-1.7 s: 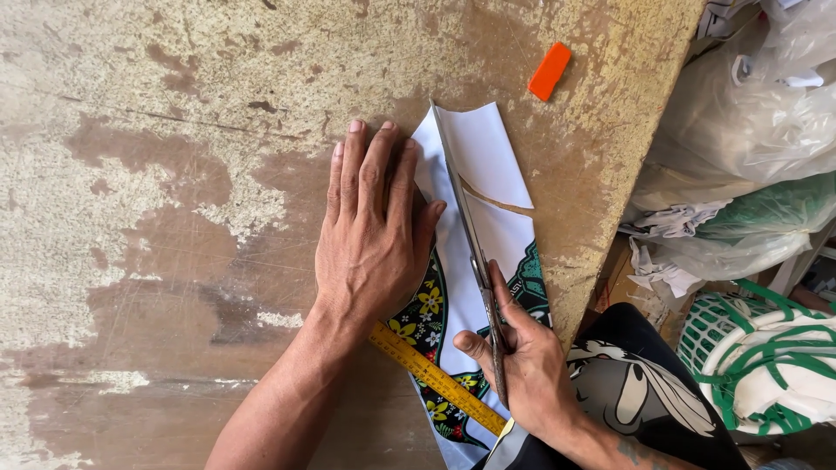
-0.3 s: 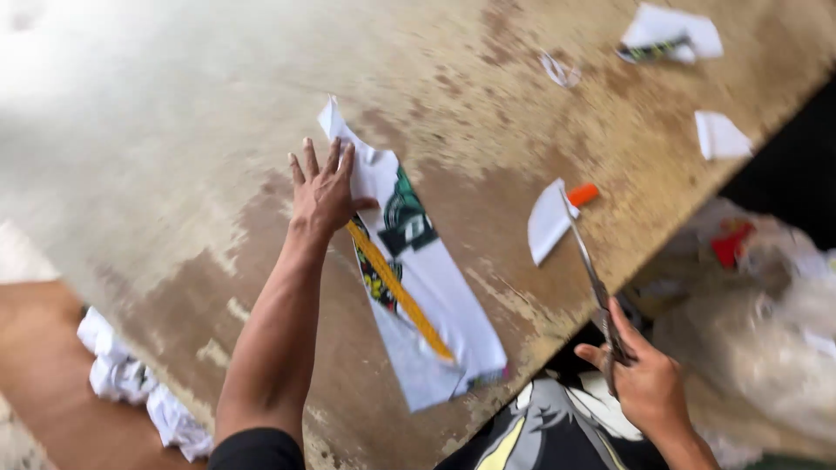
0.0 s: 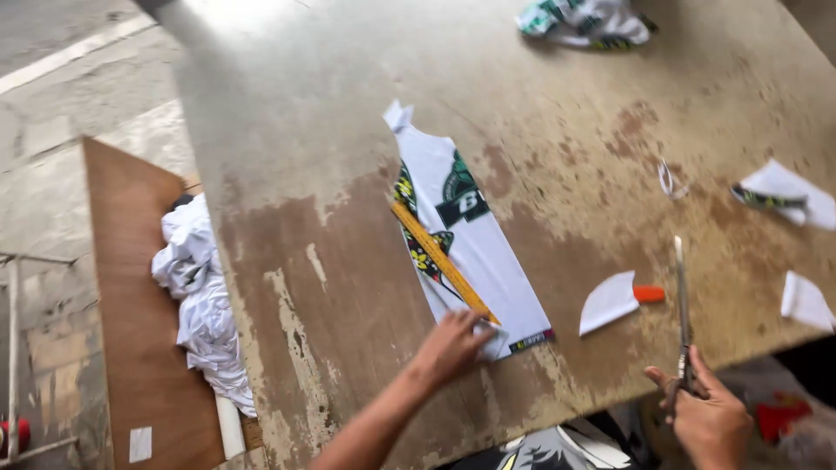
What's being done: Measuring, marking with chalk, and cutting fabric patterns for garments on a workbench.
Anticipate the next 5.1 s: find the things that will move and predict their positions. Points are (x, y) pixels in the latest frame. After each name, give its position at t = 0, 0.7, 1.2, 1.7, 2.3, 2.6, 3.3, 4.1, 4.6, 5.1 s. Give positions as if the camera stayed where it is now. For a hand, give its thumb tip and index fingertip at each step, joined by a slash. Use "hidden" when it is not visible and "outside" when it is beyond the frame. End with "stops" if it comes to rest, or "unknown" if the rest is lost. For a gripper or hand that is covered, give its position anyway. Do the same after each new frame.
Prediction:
large metal scissors: (684, 350) (707, 227) stops
yellow ruler: (441, 261) (441, 261) (451, 291) (633, 113) stops
jersey front panel with BRENN logo: (464, 242) (493, 306) (552, 385) (477, 359) (455, 204) (364, 87) (467, 220) (477, 283) (447, 269) (447, 269)
jersey back panel with number 10: (584, 22) (584, 22) (584, 22) (584, 22) (584, 22) (584, 22) (584, 22) (584, 22) (588, 30) outside
left hand: (487, 351)/(500, 330) (562, 331)/(559, 342) outside (521, 411)/(516, 406) (278, 204)/(257, 180) (136, 220)/(117, 217) (454, 368)/(434, 338) (446, 247)/(418, 217) (426, 262)/(416, 243) (505, 332)/(474, 297)
right hand: (654, 368)/(694, 350) (622, 274)/(615, 251) (513, 297)/(501, 287) (590, 348)/(566, 324) (578, 73)/(550, 50) (592, 12)/outside (551, 295)/(546, 260) (542, 138)/(556, 108) (627, 51)/(630, 44) outside

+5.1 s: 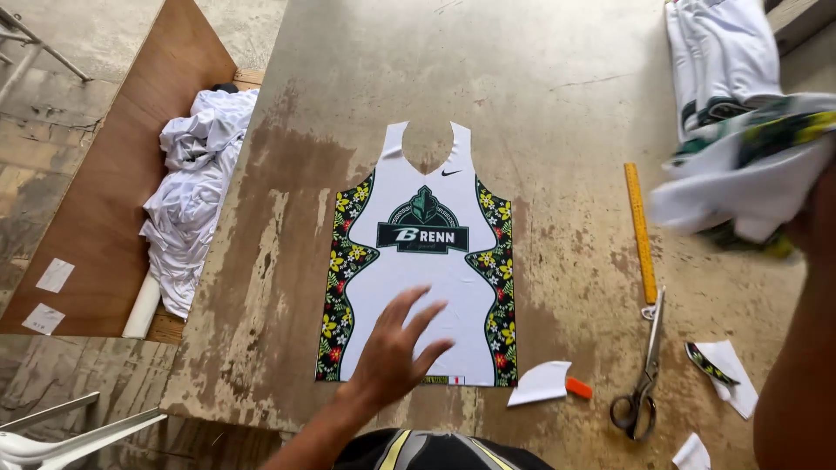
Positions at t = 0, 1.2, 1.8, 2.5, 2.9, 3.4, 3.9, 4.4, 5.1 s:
jersey back panel with number 10: (745, 176) (485, 32) (394, 330) (424, 217) (477, 436) (379, 354) (420, 159) (423, 225) (428, 275)
left hand: (452, 345)/(444, 304) (132, 77)/(140, 38) (422, 236)/(463, 199) (223, 107)/(238, 52) (418, 447)/(453, 354) (253, 269)/(296, 234) (272, 112)/(269, 90) (349, 312)/(351, 308) (339, 377)/(341, 366)
right hand: outside/(816, 119) outside (494, 226)/(502, 220) (648, 134)/(638, 115) (519, 265)/(506, 252) (492, 309)/(496, 297) (600, 118)/(618, 117) (504, 310)/(501, 300) (506, 362)/(525, 349)

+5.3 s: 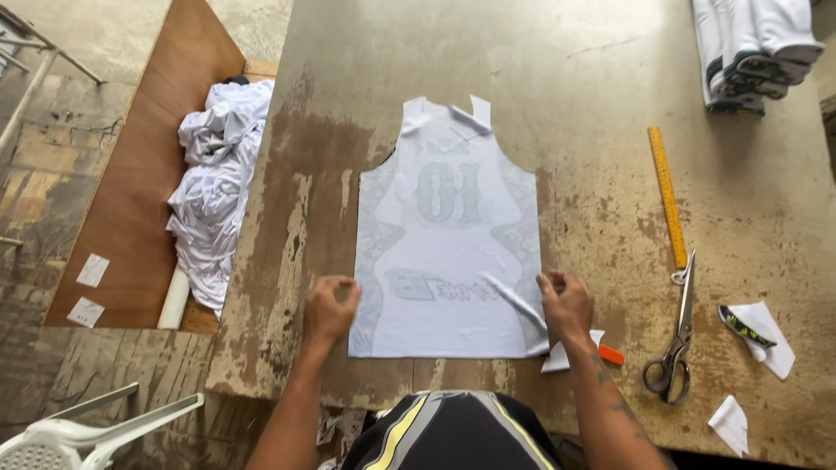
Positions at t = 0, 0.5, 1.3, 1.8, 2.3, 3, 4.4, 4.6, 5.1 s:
jersey front panel with BRENN logo: (447, 242) (446, 219) (439, 247) (438, 288) (446, 284) (445, 276) (444, 316) (449, 317) (465, 306)
jersey back panel with number 10: (447, 242) (447, 217) (437, 249) (436, 289) (444, 283) (445, 275) (443, 316) (448, 317) (464, 306)
left hand: (360, 287)/(355, 285) (379, 196)/(374, 202) (367, 316)/(365, 301) (369, 307)/(366, 298) (413, 258)/(409, 253) (435, 273)/(427, 245) (385, 311)/(385, 294) (391, 328)/(401, 311) (429, 277)/(448, 246)
right hand: (537, 275)/(550, 274) (519, 196)/(523, 201) (542, 294)/(551, 283) (532, 287)/(541, 275) (488, 244)/(493, 241) (529, 297)/(550, 277) (507, 370)/(517, 369) (477, 383)/(495, 367) (502, 313)/(524, 293)

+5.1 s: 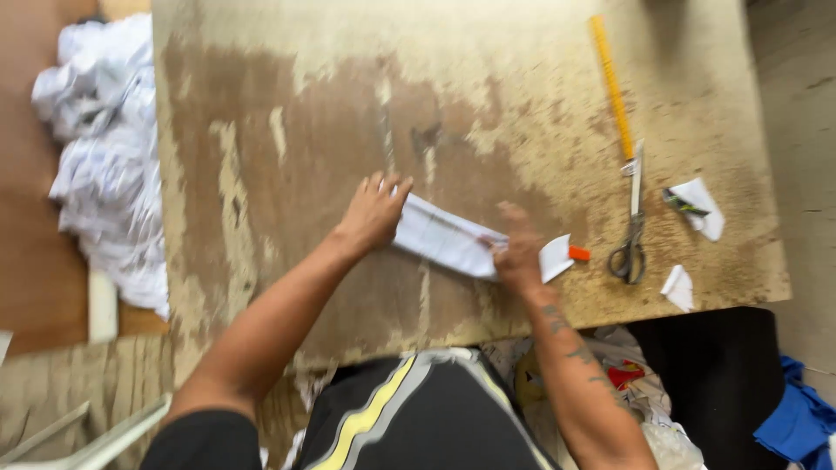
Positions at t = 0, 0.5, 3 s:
yellow ruler: (611, 87) (611, 87) (723, 148)
jersey front panel with BRENN logo: (444, 238) (596, 182) outside
jersey back panel with number 10: (444, 238) (597, 181) outside
curved white fabric offcut: (555, 257) (555, 257) (495, 257)
left hand: (396, 217)/(411, 181) (462, 146)/(450, 126) (509, 281)/(516, 258)
right hand: (479, 237)/(496, 212) (605, 189)/(587, 173) (710, 181)/(720, 167)

